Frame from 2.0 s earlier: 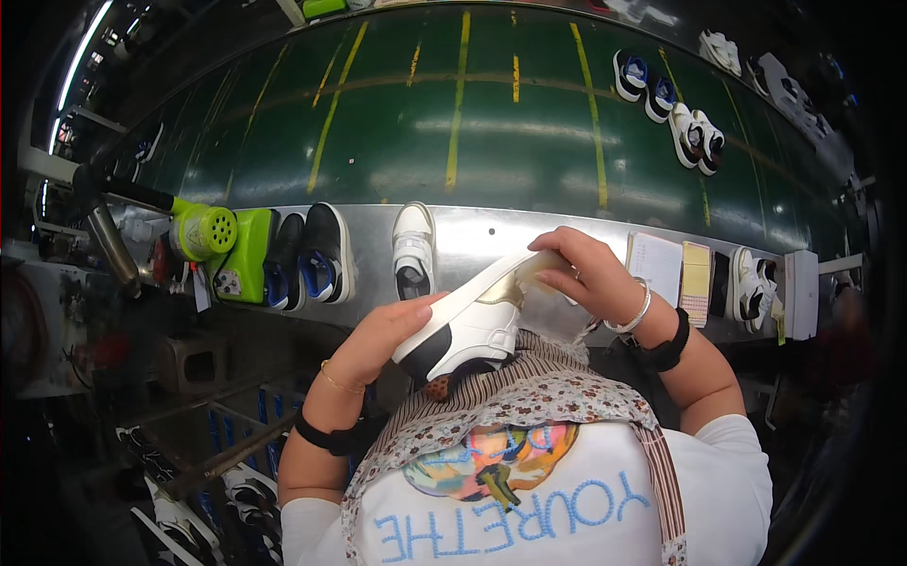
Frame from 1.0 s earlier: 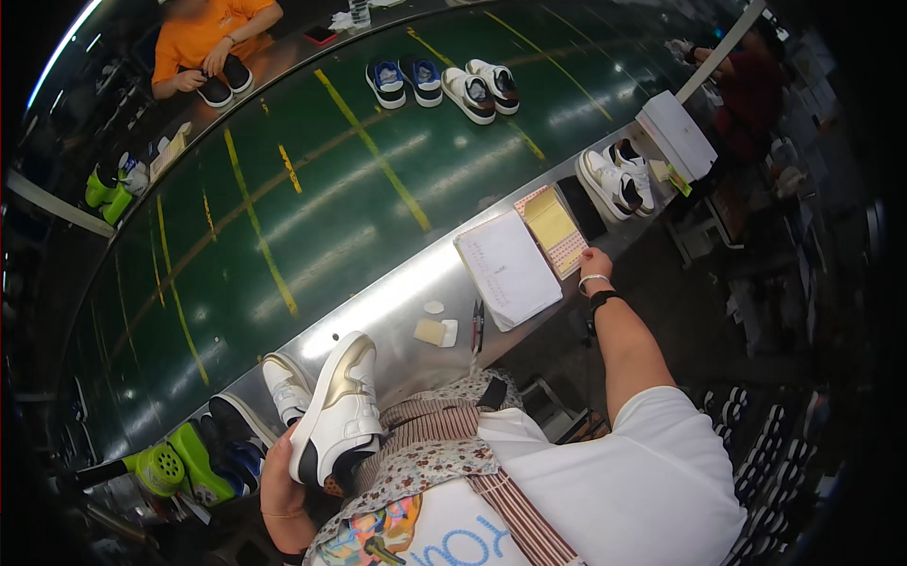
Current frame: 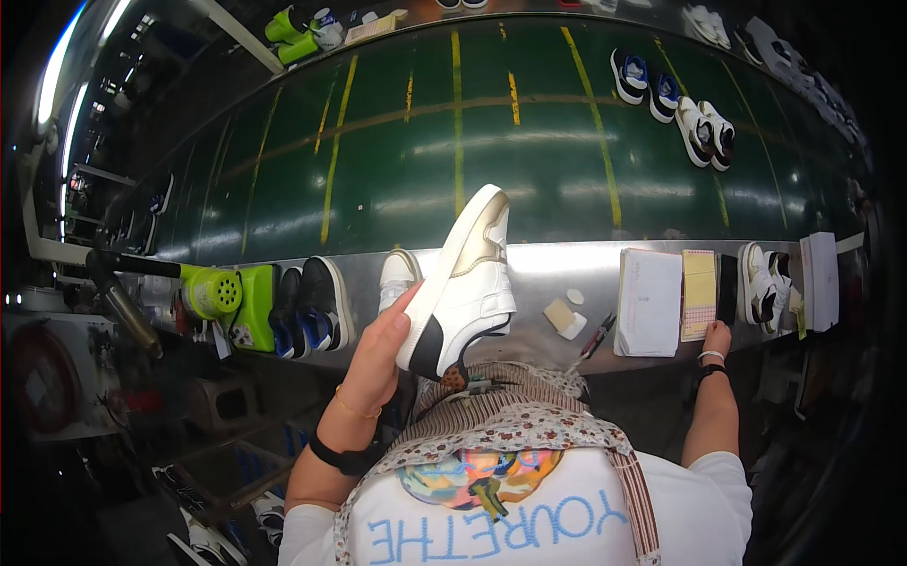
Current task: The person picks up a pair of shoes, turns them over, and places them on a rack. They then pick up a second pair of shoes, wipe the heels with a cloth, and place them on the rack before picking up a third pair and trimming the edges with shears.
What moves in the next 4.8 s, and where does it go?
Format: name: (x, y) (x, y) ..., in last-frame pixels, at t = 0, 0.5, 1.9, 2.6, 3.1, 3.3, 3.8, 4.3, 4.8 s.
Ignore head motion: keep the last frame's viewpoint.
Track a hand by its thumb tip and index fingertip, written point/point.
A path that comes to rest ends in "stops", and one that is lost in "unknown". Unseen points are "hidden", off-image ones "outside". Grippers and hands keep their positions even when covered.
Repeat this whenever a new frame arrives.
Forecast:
white and gold sneaker: (461, 287) (462, 289) (478, 281) (491, 279) (455, 293) (465, 289) (448, 305) (435, 310) (426, 318)
white and gold sneaker: (398, 280) (398, 280) (403, 295) (425, 299) (391, 307) (396, 306) (398, 306) (392, 307) (384, 310)
left hand: (404, 314)/(427, 287) (392, 316)/(429, 285) (400, 330)/(380, 301) (412, 321)/(403, 297) (358, 326)/(381, 305) (366, 326)/(383, 308) (391, 351)/(388, 337) (440, 374)/(427, 356) (435, 385)/(420, 375)
right hand: (712, 323)/(714, 325) (713, 284)/(710, 283) (488, 262)/(485, 263) (509, 239)/(495, 259) (481, 250)/(453, 266) (485, 262)/(481, 272) (500, 325)/(496, 330) (558, 306)/(555, 310) (680, 161)/(685, 154)

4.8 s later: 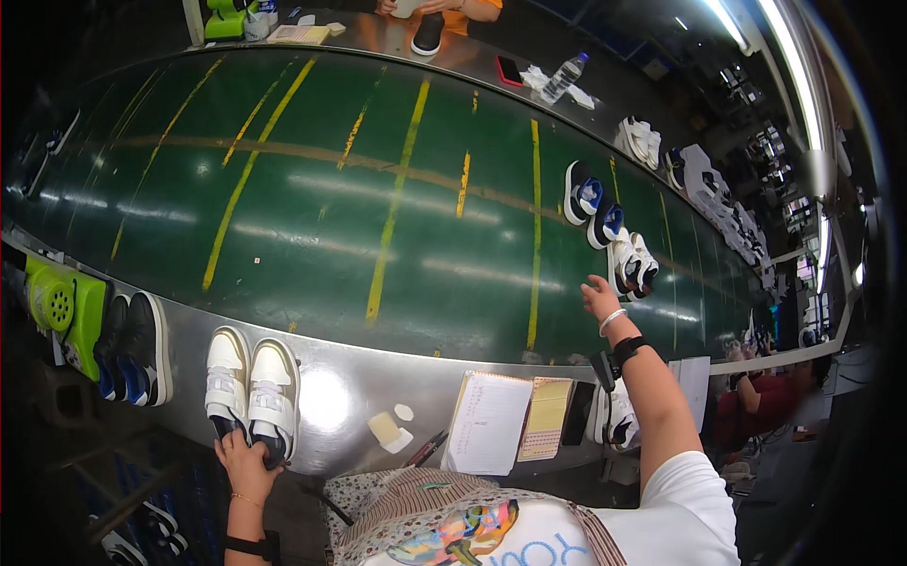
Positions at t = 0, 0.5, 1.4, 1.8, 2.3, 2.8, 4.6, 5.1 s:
white and gold sneaker: (274, 399) (273, 406) (244, 397) hidden hidden hidden hidden hidden
white and gold sneaker: (228, 382) (225, 394) (197, 413) hidden hidden hidden hidden hidden
black sneaker with blue lining: (580, 192) (574, 193) (325, 336) hidden hidden hidden hidden hidden
black sneaker with blue lining: (605, 222) (600, 200) (354, 310) hidden hidden hidden hidden hidden
right hand: (581, 286)/(587, 278) (586, 228)/(598, 203) (393, 339)/(388, 305) (334, 321)/(315, 313) (280, 409)/(250, 401) unknown

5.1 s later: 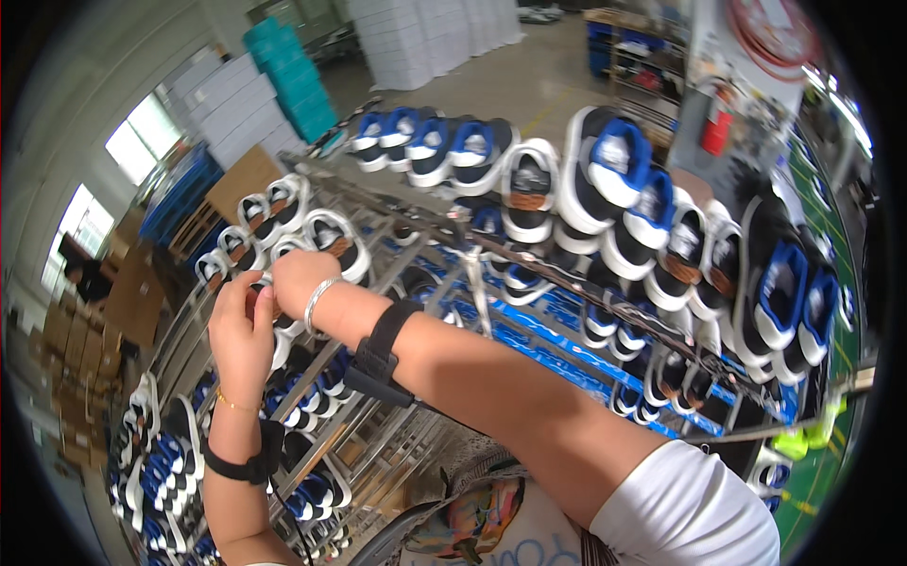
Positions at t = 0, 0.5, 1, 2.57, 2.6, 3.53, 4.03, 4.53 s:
left hand: (266, 292)/(259, 279) (566, 340)/(566, 328) (593, 367)/(586, 381) (584, 419)/(587, 416) (591, 424)/(594, 421) outside outside/(716, 565) outside
right hand: (283, 292)/(291, 287) (547, 407)/(551, 401) (802, 440)/(805, 431) (660, 521)/(657, 524) (660, 532)/(657, 534) outside outside outside

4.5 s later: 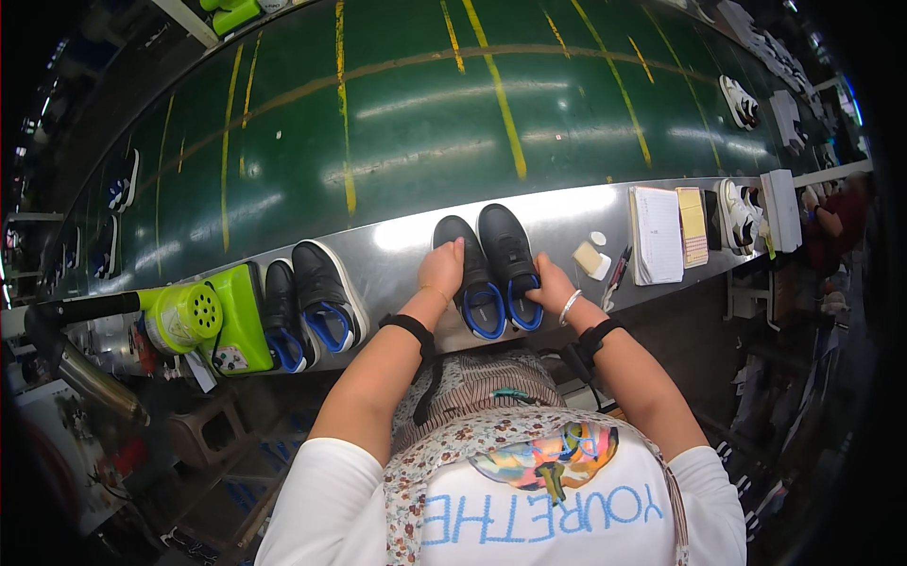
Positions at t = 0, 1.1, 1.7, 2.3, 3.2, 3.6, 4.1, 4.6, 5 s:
black sneaker with blue lining: (469, 277) (458, 276) (441, 245) (441, 245) (438, 261) (434, 266) (450, 293) (432, 307) (420, 302)
black sneaker with blue lining: (510, 266) (510, 268) (561, 227) (567, 253) (568, 278) (575, 332) stops
left hand: (457, 238)/(452, 258) (463, 311)/(433, 283) (440, 299)/(436, 255) (436, 297)/(449, 257) (445, 318)/(446, 269) (423, 317)/(426, 267) (340, 287)/(406, 250) (362, 288)/(376, 245) (376, 284)/(357, 251)
right hand: (527, 291)/(537, 265) (526, 297)/(534, 251) (565, 247)/(542, 210) (554, 269)/(525, 234) (553, 277)/(524, 247) (548, 273)/(544, 227) (542, 320)/(533, 242) (495, 363)/(494, 259) (463, 343)/(488, 253)

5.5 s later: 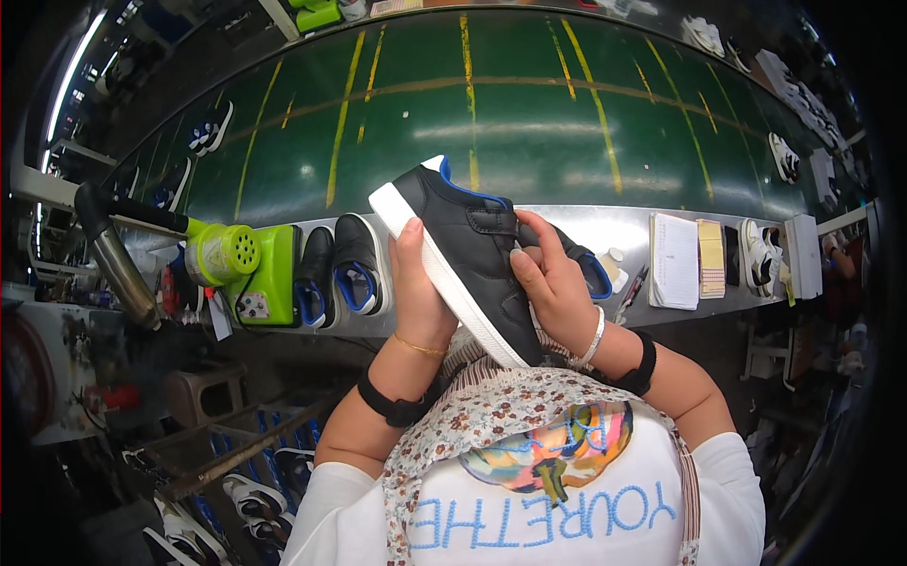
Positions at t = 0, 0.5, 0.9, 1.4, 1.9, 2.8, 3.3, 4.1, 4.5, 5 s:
black sneaker with blue lining: (461, 262) (480, 281) (463, 249) (446, 234) (456, 233) (457, 232) (469, 219) (473, 222) (464, 228) (516, 229)
black sneaker with blue lining: (581, 265) (566, 260) (562, 259) (591, 222) (564, 227) (557, 232) (551, 221) (545, 224) (540, 218) (546, 243)
left hand: (417, 222)/(439, 197) (403, 229)/(476, 230) (418, 239)/(465, 238) (398, 233)/(452, 229) (393, 235)/(441, 230) (394, 223)/(445, 221) (446, 224)/(471, 212) (453, 224)/(477, 214) (435, 225)/(465, 221) (525, 306)/(521, 214)
right hand: (511, 256)/(520, 216) (524, 293)/(518, 238) (595, 281)/(588, 243) (620, 252)/(599, 229) (606, 238)/(577, 210) (595, 223)/(557, 210) (565, 211)/(531, 210) (562, 210)/(530, 206) (556, 213)/(526, 211) (548, 235)/(518, 237)

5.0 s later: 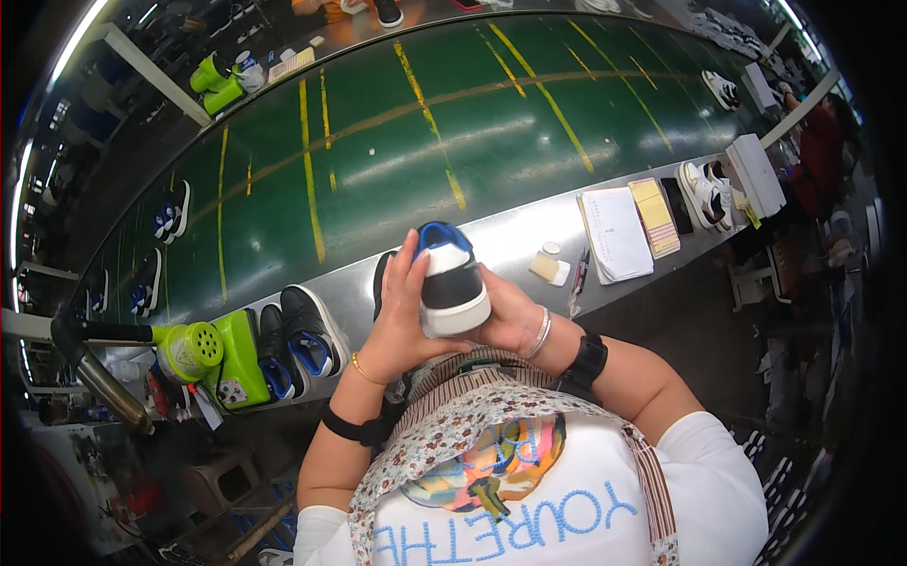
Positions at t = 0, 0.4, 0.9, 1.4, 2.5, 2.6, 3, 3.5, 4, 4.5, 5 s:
black sneaker with blue lining: (449, 279) (416, 354) (422, 376) (438, 388) (455, 415) (449, 395) (446, 389) (452, 394) (437, 395) (430, 395) (427, 409)
small white wiping cloth: (560, 273) (557, 272) (544, 237) (448, 373) (426, 384) (448, 372) (475, 369) (452, 377) (448, 376) (471, 376) (416, 394)
left hand: (462, 337)/(427, 253) (440, 421)/(413, 301) (456, 432)/(416, 314) (466, 436)/(440, 325) (478, 444)/(461, 340) (474, 441)/(453, 338) (474, 433)/(448, 337) (477, 440)/(458, 337) (461, 437)/(436, 336) (458, 435)/(430, 335) (456, 443)/(427, 343)
right hand: (470, 258)/(440, 270) (551, 277)/(555, 261) (551, 249)/(549, 239) (463, 391)/(472, 368) (453, 406)/(471, 380) (463, 402)/(482, 378) (482, 394)/(502, 373) (470, 398)/(489, 379) (459, 399)/(481, 376) (470, 396)/(488, 374) (446, 412)/(459, 389)

